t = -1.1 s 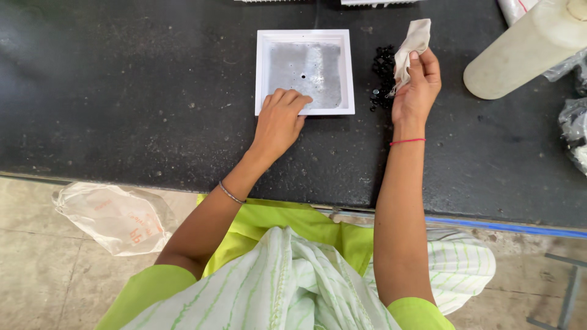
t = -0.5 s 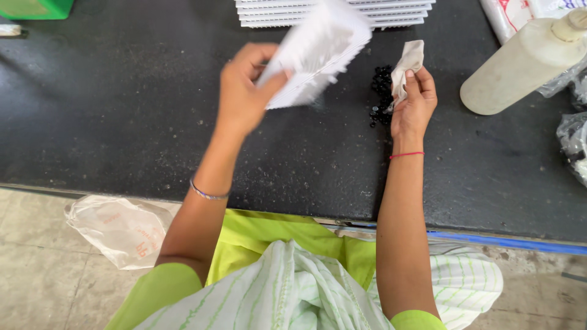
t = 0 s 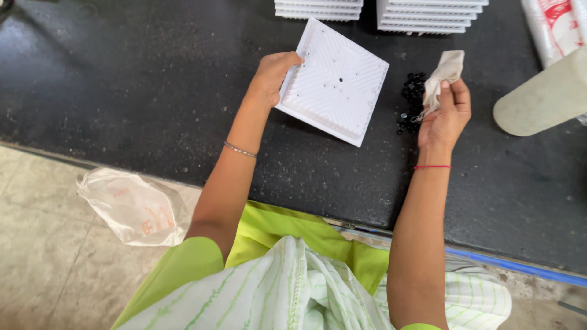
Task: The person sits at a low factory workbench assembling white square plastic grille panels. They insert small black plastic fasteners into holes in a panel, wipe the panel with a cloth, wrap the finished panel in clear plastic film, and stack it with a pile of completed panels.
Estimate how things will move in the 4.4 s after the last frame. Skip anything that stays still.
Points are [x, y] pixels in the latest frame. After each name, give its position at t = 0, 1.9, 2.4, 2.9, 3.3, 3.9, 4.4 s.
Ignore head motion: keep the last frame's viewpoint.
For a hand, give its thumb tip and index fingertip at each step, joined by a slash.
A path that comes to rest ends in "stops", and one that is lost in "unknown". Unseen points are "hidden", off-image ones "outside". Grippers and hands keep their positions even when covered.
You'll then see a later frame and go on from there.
white square plastic panel: [334, 82] [330, 124] [330, 124] [338, 127] [341, 127] [345, 123] [323, 122]
off-white wiping cloth: [442, 79] hidden [463, 76] [404, 83] [377, 91] [305, 95] [300, 154]
left hand: [299, 59]/[302, 63] [263, 124]/[260, 121] [271, 123]/[260, 104] [370, 166]/[350, 130] [373, 167]/[354, 134] [368, 166]/[361, 144] [277, 149]/[275, 145]

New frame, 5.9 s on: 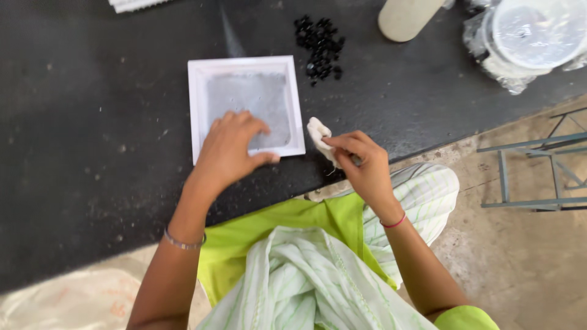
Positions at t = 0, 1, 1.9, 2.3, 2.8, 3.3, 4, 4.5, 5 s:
white square plastic panel: [246, 108] [199, 81] [208, 87] [212, 91] [214, 90] [226, 81] stops
off-white wiping cloth: [320, 138] [382, 65] [365, 25] [373, 11] [369, 13] [373, 23] stops
left hand: [272, 156]/[263, 134] [133, 52]/[151, 59] [148, 56]/[154, 72] [154, 55]/[157, 74] [155, 54]/[160, 74] [173, 45]/[173, 66] [178, 37]/[183, 65] stops
right hand: [337, 151]/[326, 139] [387, 72]/[388, 63] [359, 42]/[350, 36] [375, 30]/[365, 16] [362, 41]/[358, 32] [311, 35]/[308, 23] [234, 70]/[225, 65] [234, 70]/[225, 63] [239, 71]/[226, 68]

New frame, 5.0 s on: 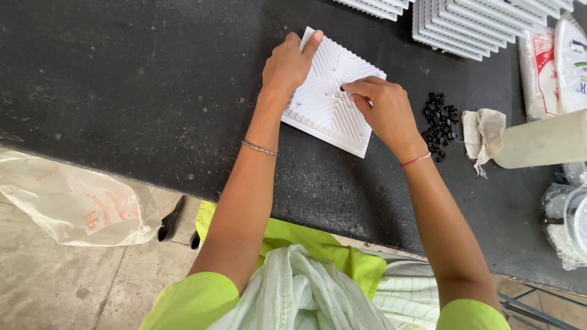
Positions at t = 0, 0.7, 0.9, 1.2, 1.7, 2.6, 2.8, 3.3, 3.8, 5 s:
white square plastic panel: [334, 93] [328, 93] [325, 91] [310, 88] [286, 84] [276, 79] [273, 77] [273, 77] [282, 82] outside
off-white wiping cloth: [482, 135] [482, 135] [482, 135] [482, 135] [459, 121] [463, 130] [472, 130] [462, 132] [444, 141] [443, 138]
small black plastic fastener: [342, 88] [334, 88] [333, 87] [315, 84] [290, 78] [280, 72] [278, 69] [278, 69] [287, 74] hidden
left hand: [319, 33]/[301, 53] [311, 34]/[294, 53] [302, 31]/[291, 48] [279, 27]/[283, 46] [258, 20]/[254, 45] [253, 15]/[247, 42] [252, 14]/[249, 38] [252, 16]/[248, 39] [259, 22]/[251, 49] outside
right hand: [354, 96]/[346, 87] [364, 105]/[339, 93] [388, 103]/[376, 80] [442, 120]/[441, 104] [436, 126]/[453, 120] [434, 130]/[452, 129] [449, 131]/[455, 130] [438, 125]/[451, 129] [446, 137]/[450, 133] [444, 132]/[447, 128]

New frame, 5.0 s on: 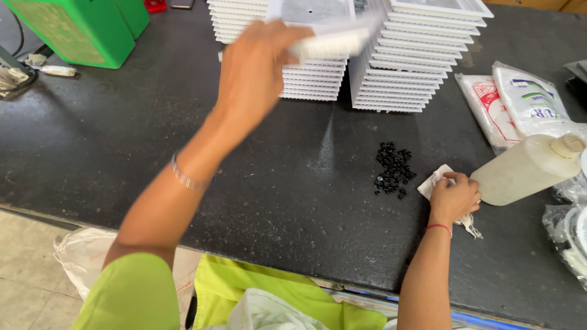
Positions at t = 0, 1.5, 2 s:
white square plastic panel: [307, 41] hidden [311, 2]
left hand: [281, 59]/[303, 39] [340, 44]/[350, 10] [298, 162]/[301, 148]

